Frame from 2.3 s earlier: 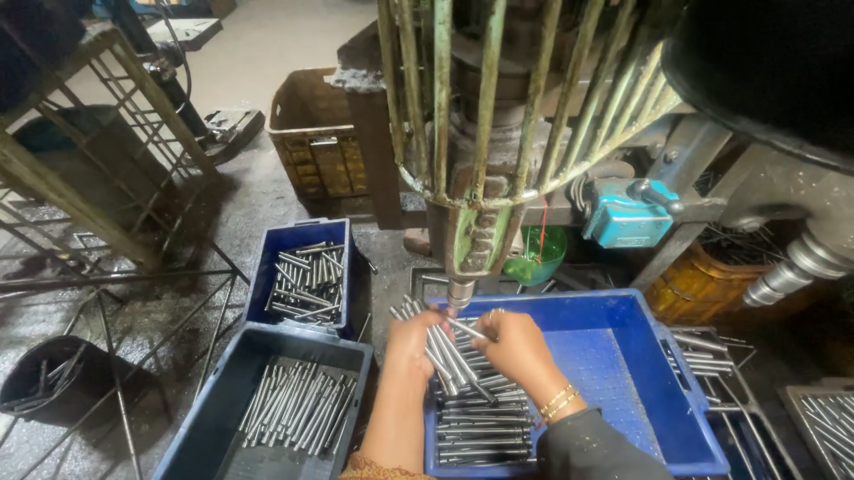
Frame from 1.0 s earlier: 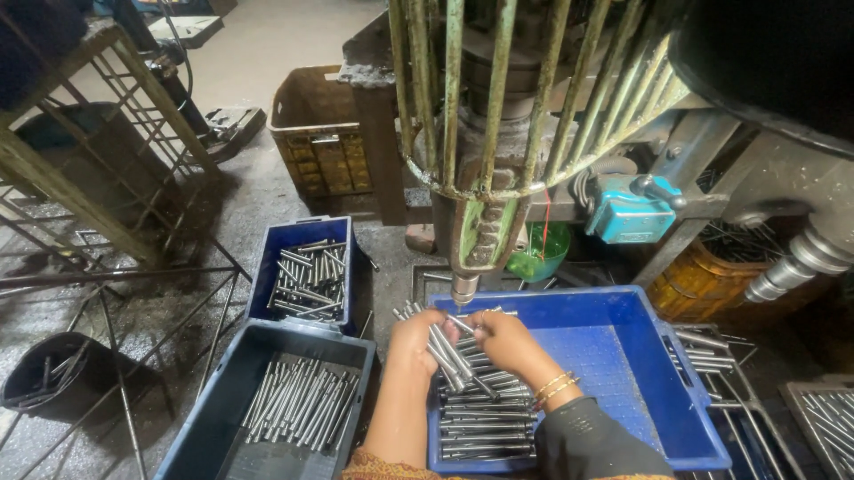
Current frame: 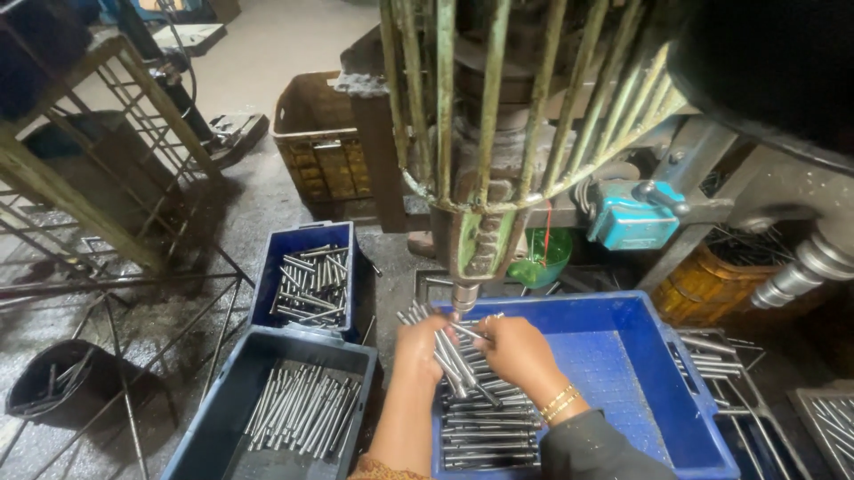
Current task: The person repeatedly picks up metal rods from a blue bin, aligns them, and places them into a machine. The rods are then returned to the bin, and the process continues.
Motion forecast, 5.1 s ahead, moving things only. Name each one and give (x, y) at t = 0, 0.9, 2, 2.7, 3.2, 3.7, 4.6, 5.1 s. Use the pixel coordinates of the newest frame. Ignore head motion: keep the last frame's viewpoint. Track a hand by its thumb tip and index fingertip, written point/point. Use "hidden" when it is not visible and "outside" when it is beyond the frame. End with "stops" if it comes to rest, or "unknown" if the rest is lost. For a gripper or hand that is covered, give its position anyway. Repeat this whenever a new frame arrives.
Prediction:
right hand: (480, 344)/(479, 334) (480, 339)/(476, 326) (482, 334)/(484, 327) (477, 342)/(478, 336) (478, 338)/(480, 327) (479, 336)/(481, 326) (468, 334)/(472, 330) (497, 353)/(494, 351)

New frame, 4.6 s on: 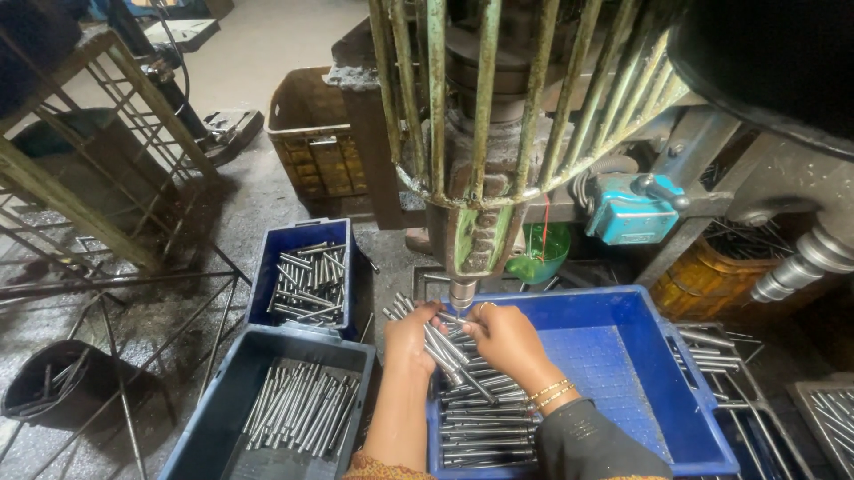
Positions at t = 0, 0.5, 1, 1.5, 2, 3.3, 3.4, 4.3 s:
left hand: (442, 306)/(433, 307) (432, 315)/(429, 315) (446, 322)/(444, 326) (451, 312)/(446, 320) (448, 305)/(445, 314) (442, 310)/(444, 320) stops
right hand: (466, 329)/(470, 325) (495, 347)/(492, 346) (470, 335)/(470, 324) (481, 334)/(482, 324) (479, 331)/(476, 318) (470, 334)/(472, 331) (478, 337)/(481, 333) (473, 331)/(480, 342)

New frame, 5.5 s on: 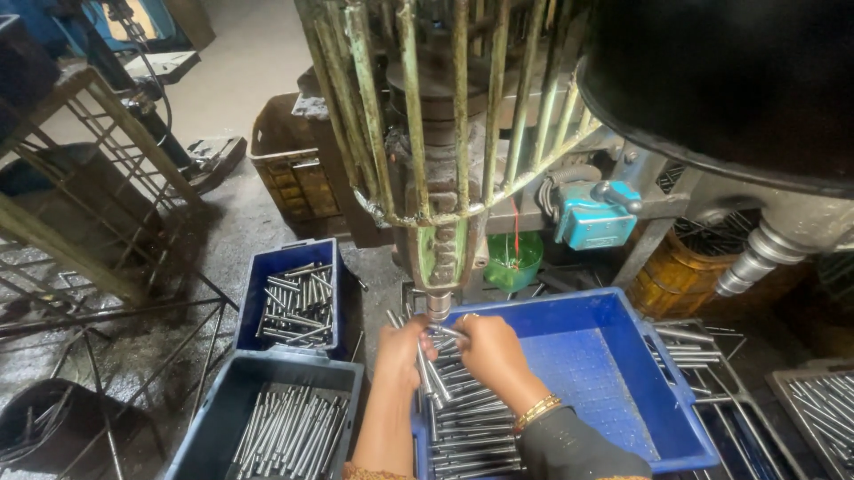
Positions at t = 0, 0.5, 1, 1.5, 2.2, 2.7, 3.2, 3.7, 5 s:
bundle of metal rods: (424, 364) (424, 362) (421, 362) (442, 369) (430, 375) (427, 373) (420, 378) (425, 379) (424, 366)
left hand: (428, 319)/(426, 326) (426, 320)/(427, 325) (420, 317)/(419, 320) (437, 334)/(436, 340) (435, 325)/(430, 333) (427, 322)/(428, 329) (405, 326)/(411, 338) (431, 338)/(432, 335) (414, 309)/(425, 314)
right hand: (461, 343)/(457, 331) (459, 345)/(457, 334) (459, 341)/(454, 330) (464, 353)/(443, 342) (461, 341)/(462, 335) (461, 343)/(453, 336) (484, 382)/(476, 381) (461, 349)/(459, 343) (460, 344)/(453, 330)

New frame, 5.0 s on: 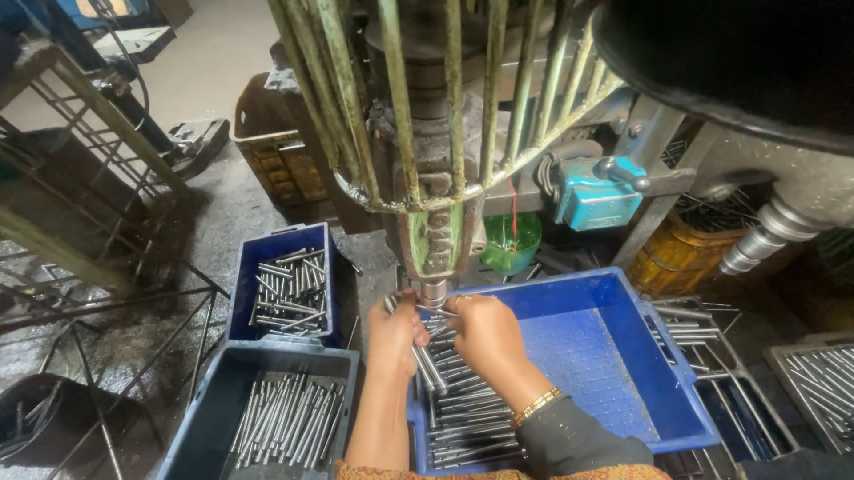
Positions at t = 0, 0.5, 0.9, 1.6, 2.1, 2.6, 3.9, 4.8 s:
bundle of metal rods: (420, 351) (428, 365) (425, 364) (426, 366) (420, 369) (424, 361) (426, 370) (422, 358)
left hand: (408, 294)/(420, 298) (425, 321)/(426, 313) (429, 307)/(427, 318) (421, 304)/(430, 314) (409, 301)/(423, 313) (408, 296)/(423, 306) (429, 308)/(426, 320) (409, 294)/(424, 305)
right hand: (457, 328)/(449, 314) (457, 332)/(451, 316) (458, 329)/(456, 326) (451, 338)/(451, 326) (455, 331)/(452, 319) (458, 326)/(455, 314) (463, 332)/(463, 328) (460, 324)/(454, 315)

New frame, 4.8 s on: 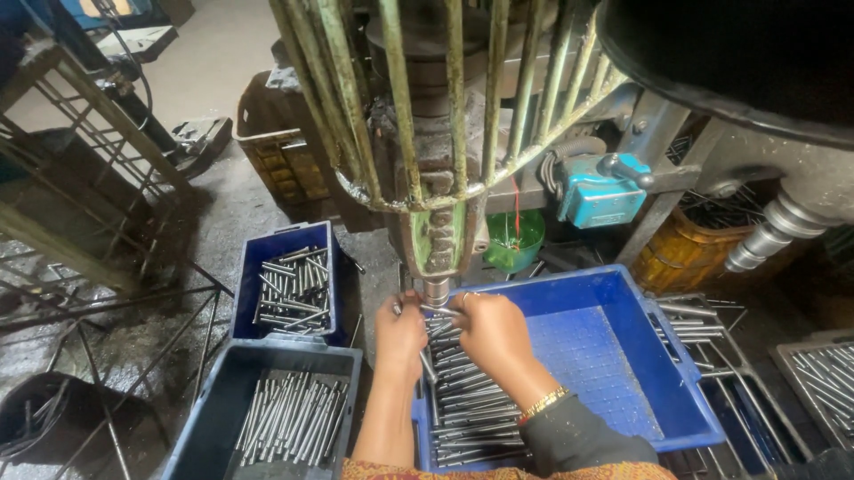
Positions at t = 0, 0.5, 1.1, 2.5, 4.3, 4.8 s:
left hand: (409, 291)/(424, 301) (425, 312)/(436, 312) (432, 297)/(426, 311) (412, 299)/(424, 306) unknown
right hand: (461, 320)/(455, 311) (449, 336)/(443, 323) (459, 315)/(459, 335) (458, 325)/(456, 314) (530, 355)/(509, 349) (539, 301)/(540, 320)

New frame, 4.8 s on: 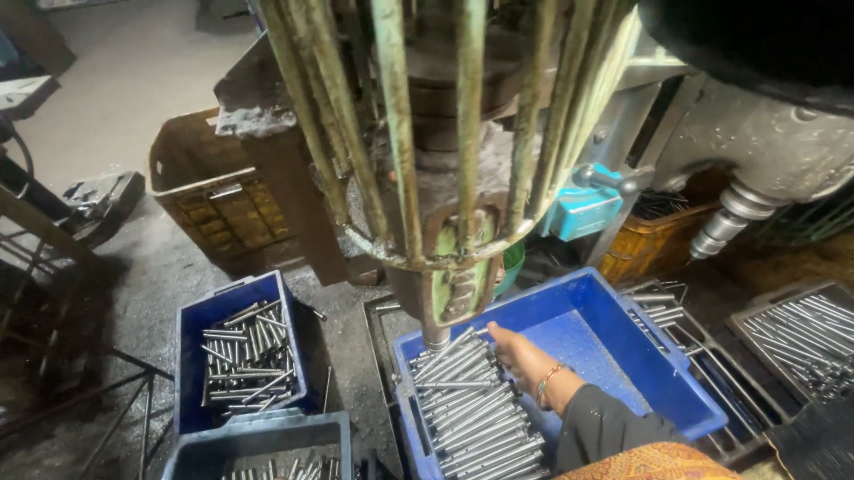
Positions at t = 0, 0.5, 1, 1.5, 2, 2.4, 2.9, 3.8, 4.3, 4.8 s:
bundle of metal rods: hidden hidden (354, 434) (378, 440) (350, 438) (344, 441) (341, 455) (334, 453) (332, 453) (347, 449)
right hand: (491, 324)/(495, 341) (454, 343)/(451, 344) (417, 350)/(402, 376) (387, 403)/(384, 390) (385, 396)/(393, 403) (389, 396)/(396, 403) (386, 408)/(383, 396) (387, 414)/(384, 362) (395, 424)/(399, 419) (392, 407)/(393, 403)

